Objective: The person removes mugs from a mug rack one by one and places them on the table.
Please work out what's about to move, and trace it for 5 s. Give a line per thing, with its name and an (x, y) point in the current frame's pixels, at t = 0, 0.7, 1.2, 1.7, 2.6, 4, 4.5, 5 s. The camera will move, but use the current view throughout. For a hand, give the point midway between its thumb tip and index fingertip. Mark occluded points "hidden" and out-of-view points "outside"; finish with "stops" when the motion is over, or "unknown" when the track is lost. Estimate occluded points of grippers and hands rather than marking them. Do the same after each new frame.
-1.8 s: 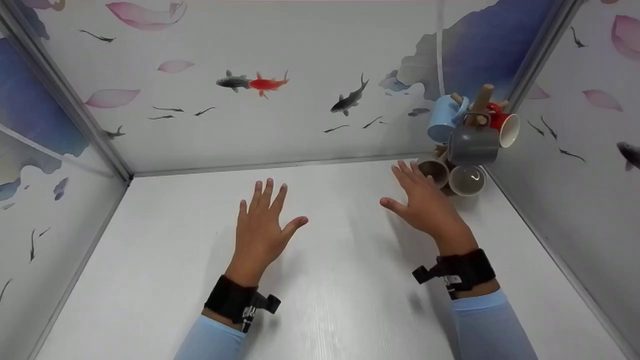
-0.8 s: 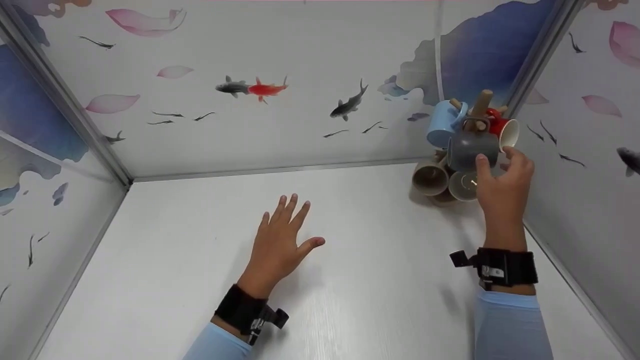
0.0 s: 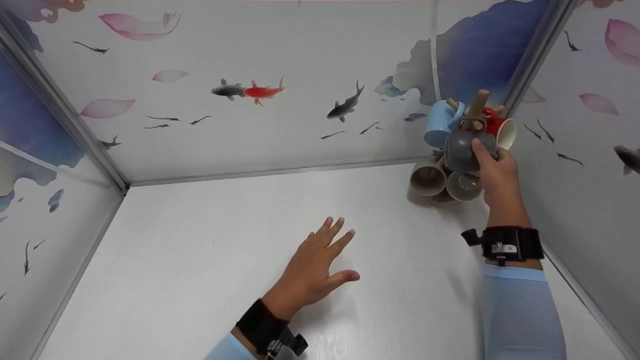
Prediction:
dark gray mug: (468, 150) (469, 149) (467, 152) (446, 153) (334, 200) (320, 219) (297, 206) (237, 191)
left hand: (361, 253) (376, 263) (373, 259) (341, 229) (298, 203) (312, 227) (287, 215) (231, 201)
right hand: (487, 144) (487, 145) (481, 145) (458, 147) (342, 196) (330, 213) (331, 207) (318, 213)

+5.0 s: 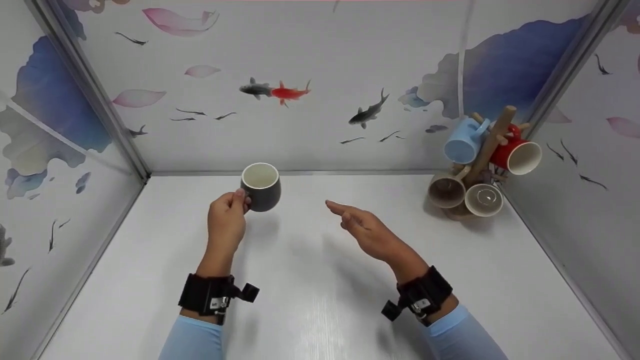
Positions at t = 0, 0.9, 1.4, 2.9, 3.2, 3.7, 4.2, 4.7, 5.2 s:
dark gray mug: (261, 187) (185, 204) (182, 209) (177, 210) stops
left hand: (252, 197) (183, 213) (179, 220) (208, 192) (266, 190) (341, 215) (381, 222) (404, 243) (414, 260)
right hand: (337, 215) (300, 249) (300, 253) (345, 206) (366, 193) (405, 175) (455, 155) (523, 150) (518, 153)

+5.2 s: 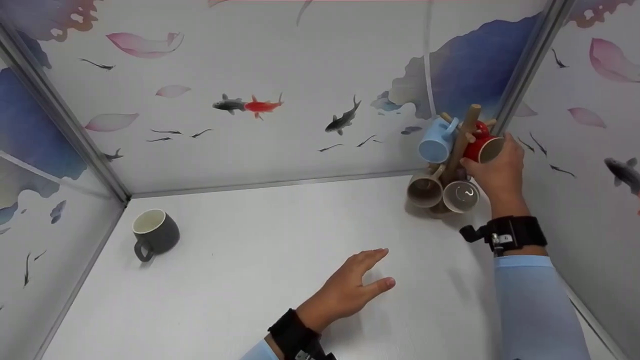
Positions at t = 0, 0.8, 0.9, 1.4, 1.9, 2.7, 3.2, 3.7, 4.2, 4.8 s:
red mug: (484, 147) (490, 144) (493, 142) (513, 138) (504, 158) (382, 188) (346, 218) (332, 234) (327, 234) (322, 229)
left hand: (394, 263) (398, 267) (398, 267) (398, 267) (392, 262) (333, 226) (311, 209) (317, 227) (315, 237) (311, 231)
right hand: (488, 148) (495, 146) (498, 145) (521, 141) (515, 147) (387, 178) (350, 206) (334, 225) (332, 223) (333, 218)

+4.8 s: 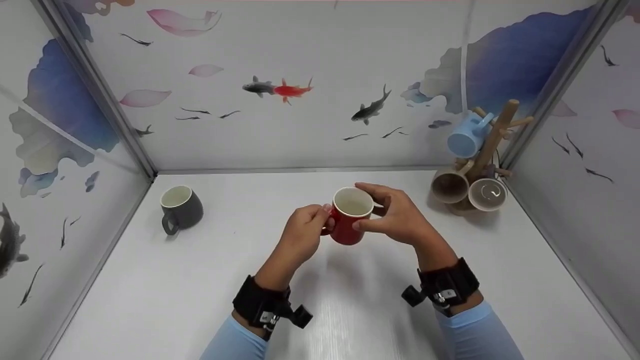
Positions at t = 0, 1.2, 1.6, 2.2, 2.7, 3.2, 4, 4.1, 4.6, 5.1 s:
red mug: (349, 215) (332, 194) (307, 186) (248, 189) (229, 200) (226, 202) stops
left hand: (337, 216) (323, 206) (301, 198) (248, 198) (230, 207) (227, 211) (218, 208) (218, 202) (294, 185) (352, 208)
right hand: (358, 205) (353, 200) (352, 200) (346, 202) (340, 207) (337, 211) (341, 210) (343, 208) (362, 193) (424, 143)

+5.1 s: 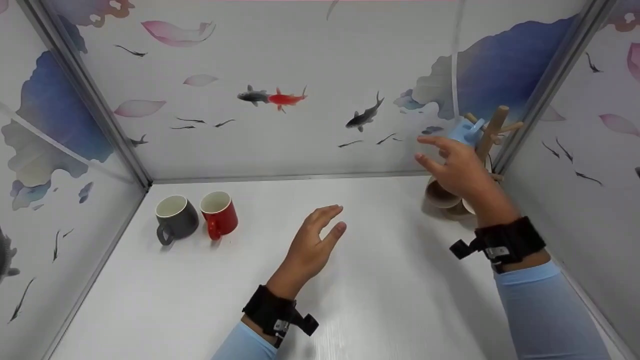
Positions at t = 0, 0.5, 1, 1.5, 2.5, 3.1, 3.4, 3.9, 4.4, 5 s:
light blue mug: (463, 132) (463, 132) (463, 132) (463, 132) (469, 141) (480, 144) (484, 146) (484, 147) (490, 151) (503, 162)
wooden mug rack: (484, 148) (484, 148) (479, 158) stops
left hand: (348, 214) (369, 228) (382, 238) (393, 249) unknown
right hand: (418, 149) (481, 113) (498, 116) (501, 114) (494, 119) (489, 128) (489, 117) (490, 118) (492, 118) (494, 129)

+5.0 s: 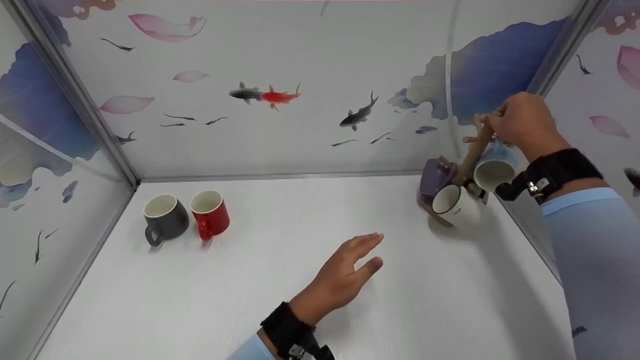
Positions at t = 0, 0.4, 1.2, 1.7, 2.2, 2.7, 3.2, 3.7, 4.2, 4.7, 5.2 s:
light blue mug: (497, 163) (500, 151) (496, 162) (485, 171) (469, 169) (464, 168) stops
left hand: (386, 246) (385, 245) (395, 250) (396, 206) (413, 196) (412, 202) (405, 204) (421, 212) (422, 213) (414, 210) (390, 201)
right hand: (488, 129) (488, 129) (489, 118) (490, 118) (486, 119) (482, 120) (494, 129) (489, 159) (476, 172) (476, 170) (471, 175)

